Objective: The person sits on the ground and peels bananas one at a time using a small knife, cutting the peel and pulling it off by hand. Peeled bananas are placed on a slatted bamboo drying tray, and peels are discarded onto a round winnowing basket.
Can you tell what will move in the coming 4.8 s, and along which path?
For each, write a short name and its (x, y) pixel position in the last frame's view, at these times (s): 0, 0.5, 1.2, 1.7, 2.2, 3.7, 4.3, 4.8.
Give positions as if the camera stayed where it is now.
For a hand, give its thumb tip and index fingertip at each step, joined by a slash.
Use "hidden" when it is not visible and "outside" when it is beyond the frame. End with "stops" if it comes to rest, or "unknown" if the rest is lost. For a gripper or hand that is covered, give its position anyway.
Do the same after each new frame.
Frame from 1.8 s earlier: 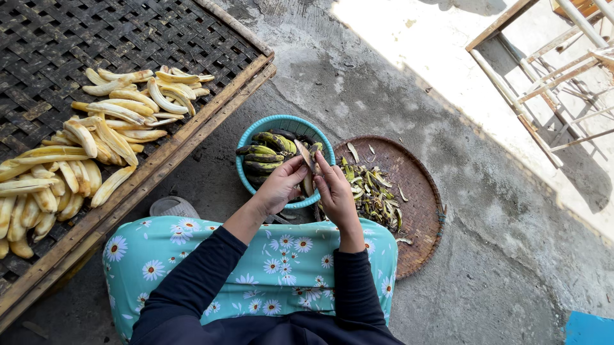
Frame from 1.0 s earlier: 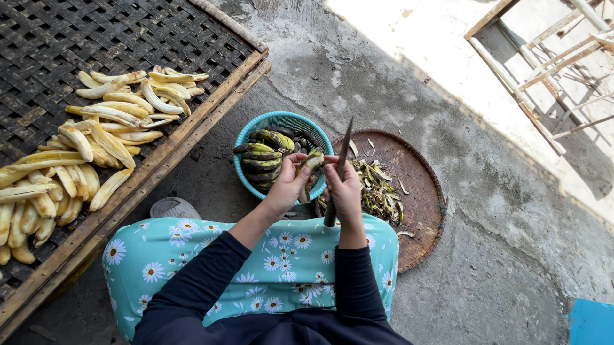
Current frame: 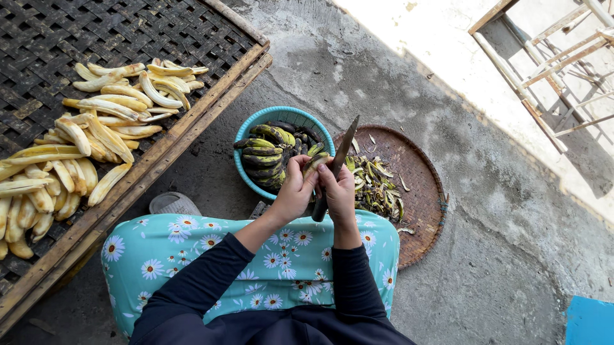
small knife: (336, 167) (338, 166) (364, 164) (316, 165) (382, 175) (290, 184) (280, 191) (273, 184)
small banana: (314, 171) (307, 177) (271, 147) (294, 155) (313, 195) (261, 149) (254, 152) (253, 155)
left hand: (316, 172)/(310, 160) (298, 157)/(312, 155) (278, 142)/(268, 126) (297, 154)/(296, 134) (314, 196)/(330, 187) (239, 125)/(254, 119) (232, 130)/(244, 124) (228, 134)/(240, 131)
right hand: (322, 165)/(318, 164) (326, 164)/(318, 163) (352, 168)/(370, 151) (309, 174)/(310, 170) (386, 163)/(385, 163) (292, 186)/(287, 159) (284, 194)/(275, 169) (280, 196)/(273, 169)

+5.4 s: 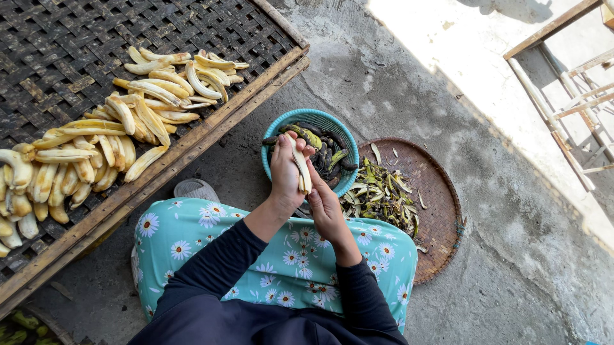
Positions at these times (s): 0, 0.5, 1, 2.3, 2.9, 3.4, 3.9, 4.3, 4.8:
small knife: (309, 187) (323, 183) (336, 179) (387, 165) (375, 160) (331, 171) (328, 167) (380, 191) (352, 178)
small banana: (299, 165) (309, 174) (306, 168) (199, 79) stops
small banana: hidden hidden hidden hidden hidden (313, 165) (317, 170) (342, 193) (326, 182)
left hand: (279, 134)/(294, 137) (293, 147)/(308, 149) (311, 143)/(317, 137) (300, 137)/(307, 133) (341, 130)/(334, 131) (315, 150)/(319, 149) (317, 163)/(324, 161) (338, 195)/(349, 168) (331, 175)/(334, 165)
right hand: (310, 188)/(308, 163) (314, 182)/(311, 159) (318, 176)/(325, 147) (382, 177)/(402, 160) (371, 173)/(387, 154) (332, 185)/(343, 157) (331, 179)/(338, 166) (390, 167)/(385, 166) (340, 172)/(342, 165)

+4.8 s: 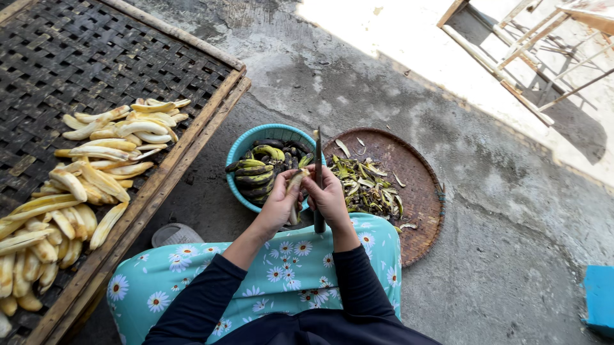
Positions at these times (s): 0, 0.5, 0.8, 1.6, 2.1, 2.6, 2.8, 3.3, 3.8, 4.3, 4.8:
small knife: (319, 180) (317, 179) (314, 182) (319, 179) (342, 177) (306, 194) (276, 209) (263, 209) (267, 208) hidden hidden
small banana: (296, 192) (291, 183) (279, 178) (264, 167) (290, 183) (246, 175) (244, 178) (239, 178) (241, 181) (263, 194) (269, 196)
left hand: (298, 183)/(300, 173) (298, 178)/(296, 171) (274, 170)/(285, 168) (254, 159)/(261, 155) (284, 171)/(293, 163) (225, 153)/(237, 143) (223, 155)/(234, 150) (216, 157)/(230, 146) (218, 157)/(234, 152) (245, 163)/(258, 161) (258, 167)/(272, 163)
right hand: (305, 179)/(306, 171) (305, 177)/(302, 174) (304, 177)/(303, 176) (307, 186)/(320, 157) (335, 168)/(334, 169) (307, 184)/(302, 164) (274, 212)/(265, 185) (270, 217)/(260, 190) (271, 214)/(263, 187) (280, 201)/(272, 177) (282, 193)/(277, 168)

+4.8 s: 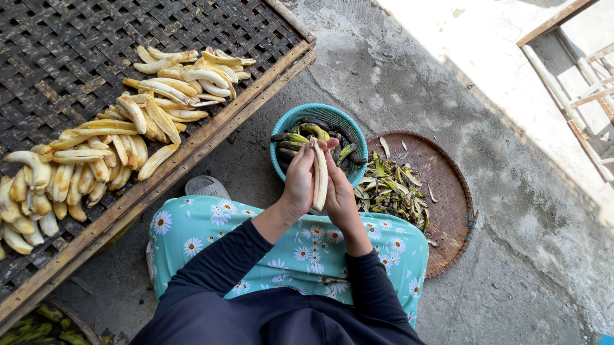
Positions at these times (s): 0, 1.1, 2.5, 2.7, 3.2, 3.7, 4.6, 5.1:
small knife: hidden (386, 158) (341, 165) (330, 170) (350, 162) (395, 185) (356, 170) (380, 191)
small banana: (319, 174) (235, 63) stops
small banana: hidden hidden (320, 152) (318, 158) (339, 165) (333, 161) (333, 157) (305, 138)
left hand: (307, 144)/(323, 143) (293, 94)/(307, 83) (327, 138)/(333, 142) (318, 141)/(323, 145) (337, 162)/(342, 151) (334, 165)/(338, 147) (332, 155)/(336, 149) (302, 130)/(301, 121)
right hand: (324, 175)/(326, 150) (381, 168)/(403, 151) (342, 180)/(351, 151) (332, 183)/(342, 154) (353, 168)/(355, 157) (405, 161)/(415, 159) (348, 163)/(346, 160) (375, 170)/(388, 161)

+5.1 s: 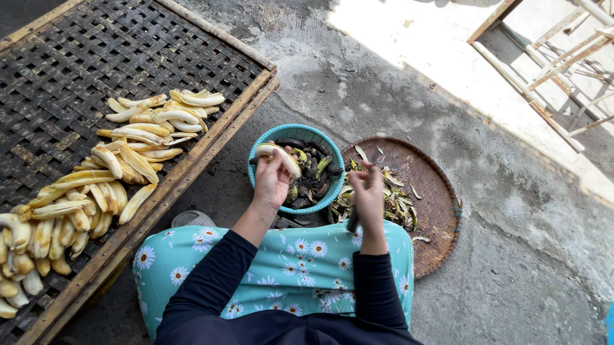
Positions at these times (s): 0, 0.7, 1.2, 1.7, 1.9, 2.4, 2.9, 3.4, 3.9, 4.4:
small knife: (359, 196) (321, 178) (380, 195) (279, 198) (276, 199) (282, 202) (304, 184) (324, 168) (373, 163) (366, 164)
small banana: (279, 158) (301, 168) (291, 167) (263, 167) (259, 165) (268, 175) (288, 188) (292, 180) (163, 98) (171, 97)
left hand: (275, 151)/(273, 143) (298, 162)/(300, 148) (275, 150)/(286, 139) (245, 144)/(255, 134) (236, 144)/(252, 131) (245, 148)/(263, 146) (273, 161)/(288, 160) (295, 158)/(302, 154) (183, 94)/(146, 97) (297, 160)/(303, 159)
right hand: (350, 177)/(361, 166) (320, 178)/(321, 175) (386, 168)/(390, 161) (285, 209)/(281, 182) (284, 210)/(279, 183) (288, 204)/(284, 177) (298, 194)/(293, 169) (325, 177)/(326, 146) (370, 179)/(385, 157) (363, 181)/(377, 160)

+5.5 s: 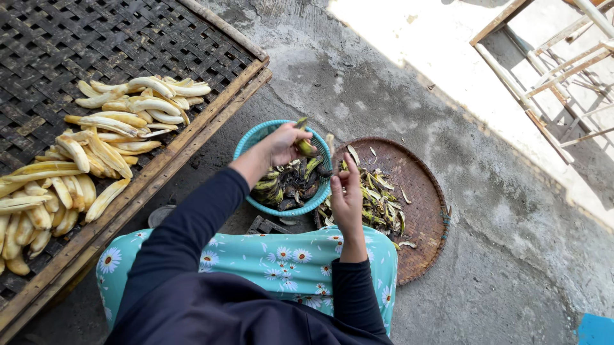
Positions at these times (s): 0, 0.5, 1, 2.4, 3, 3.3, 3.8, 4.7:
small knife: (332, 171) (297, 178) (370, 190) (326, 203) (366, 178) (410, 189) (327, 182) (325, 183)
small banana: (301, 138) (285, 171) (298, 188) (282, 167) (310, 199) (312, 190) (309, 182) (305, 177)
left hand: (311, 135)/(312, 136) (290, 173)/(288, 157) (293, 193)/(309, 179) (269, 154)/(273, 152) (317, 206)/(321, 193) (308, 190)/(318, 177) (312, 192)/(311, 176) (305, 179)/(306, 168)
right hand: (332, 179)/(347, 156) (300, 190)/(302, 176) (373, 167)/(376, 161) (321, 183)/(326, 170) (361, 167)/(359, 169) (403, 174)/(403, 176) (319, 174)/(315, 175) (317, 176)/(315, 171)

